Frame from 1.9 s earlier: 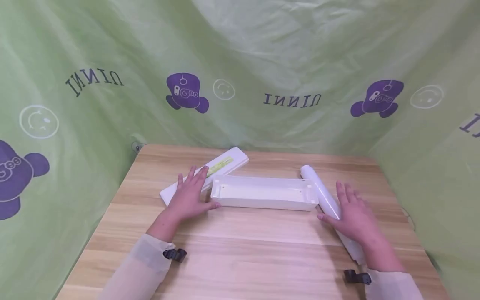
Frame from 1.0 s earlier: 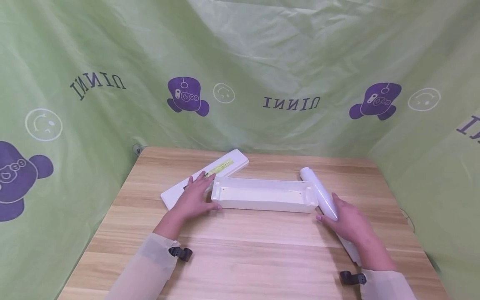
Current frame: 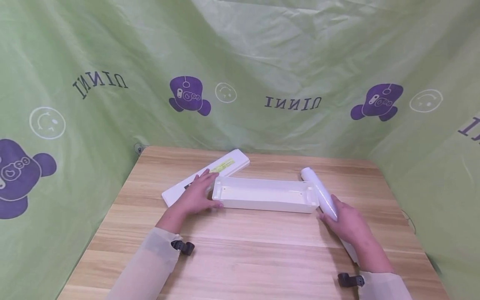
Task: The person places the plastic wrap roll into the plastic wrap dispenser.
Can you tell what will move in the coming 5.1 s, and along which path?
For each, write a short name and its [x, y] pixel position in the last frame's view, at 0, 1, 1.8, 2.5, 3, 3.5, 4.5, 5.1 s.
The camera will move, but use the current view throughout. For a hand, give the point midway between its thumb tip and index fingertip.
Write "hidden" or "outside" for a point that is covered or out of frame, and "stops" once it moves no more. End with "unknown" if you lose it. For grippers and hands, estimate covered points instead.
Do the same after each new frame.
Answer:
white plastic wrap roll: [331, 211] [331, 212] [336, 210] [337, 205] [336, 203] [334, 200] [330, 197] [326, 196]
right hand: [329, 206] [329, 206] [333, 202] [335, 197] [333, 194] [330, 192] [325, 193] [321, 191]

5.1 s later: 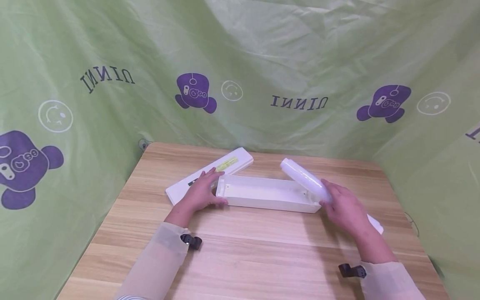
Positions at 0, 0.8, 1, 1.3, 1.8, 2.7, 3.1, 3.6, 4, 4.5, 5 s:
white plastic wrap roll: [330, 196] [324, 194] [322, 193] [320, 193] [317, 193] [311, 192] [307, 191] [301, 191] [298, 191] [295, 191] [291, 190]
right hand: [325, 191] [317, 190] stops

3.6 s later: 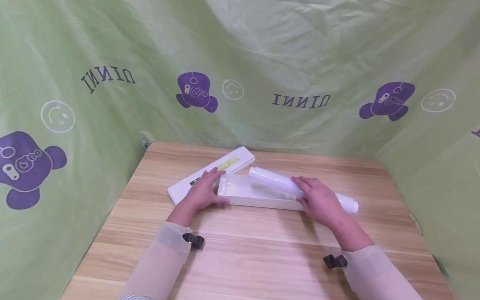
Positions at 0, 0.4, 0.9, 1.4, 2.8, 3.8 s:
white plastic wrap roll: [303, 190] [300, 190] [297, 190] [293, 189] [282, 189] [277, 188]
right hand: [296, 188] [293, 189] [289, 189] [286, 189] [276, 189] [271, 188]

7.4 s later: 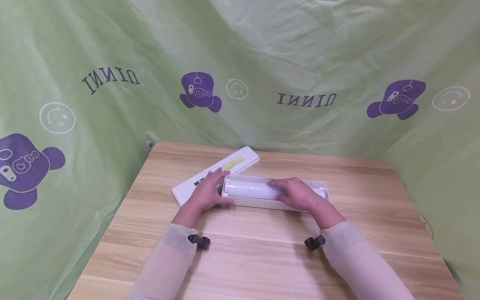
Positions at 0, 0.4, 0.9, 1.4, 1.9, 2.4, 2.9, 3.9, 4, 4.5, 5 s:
right hand: [272, 191] [273, 189] [277, 188] [280, 190] [282, 191] [285, 192] [291, 194] [306, 196] [307, 196] [312, 196] [317, 197]

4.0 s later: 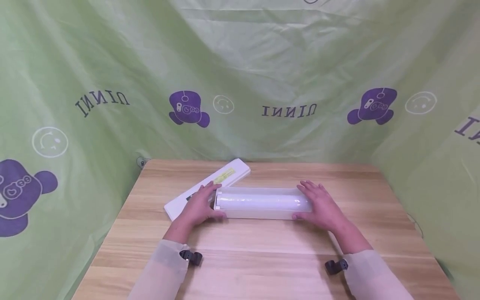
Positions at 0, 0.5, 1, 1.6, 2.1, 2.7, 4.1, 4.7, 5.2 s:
right hand: [296, 202] [301, 201] [306, 203] [310, 202] [311, 201] unknown

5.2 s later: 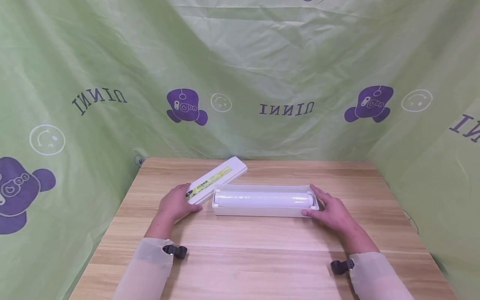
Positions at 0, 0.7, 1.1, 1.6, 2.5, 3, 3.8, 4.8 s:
white dispenser lid with yellow-green label: [205, 185] [204, 179] [205, 176] [206, 175] [218, 178] [222, 180] [230, 186] [242, 191]
left hand: [195, 196] [190, 190] [192, 188] [193, 186] [202, 190] [205, 192] [209, 195] [216, 200]

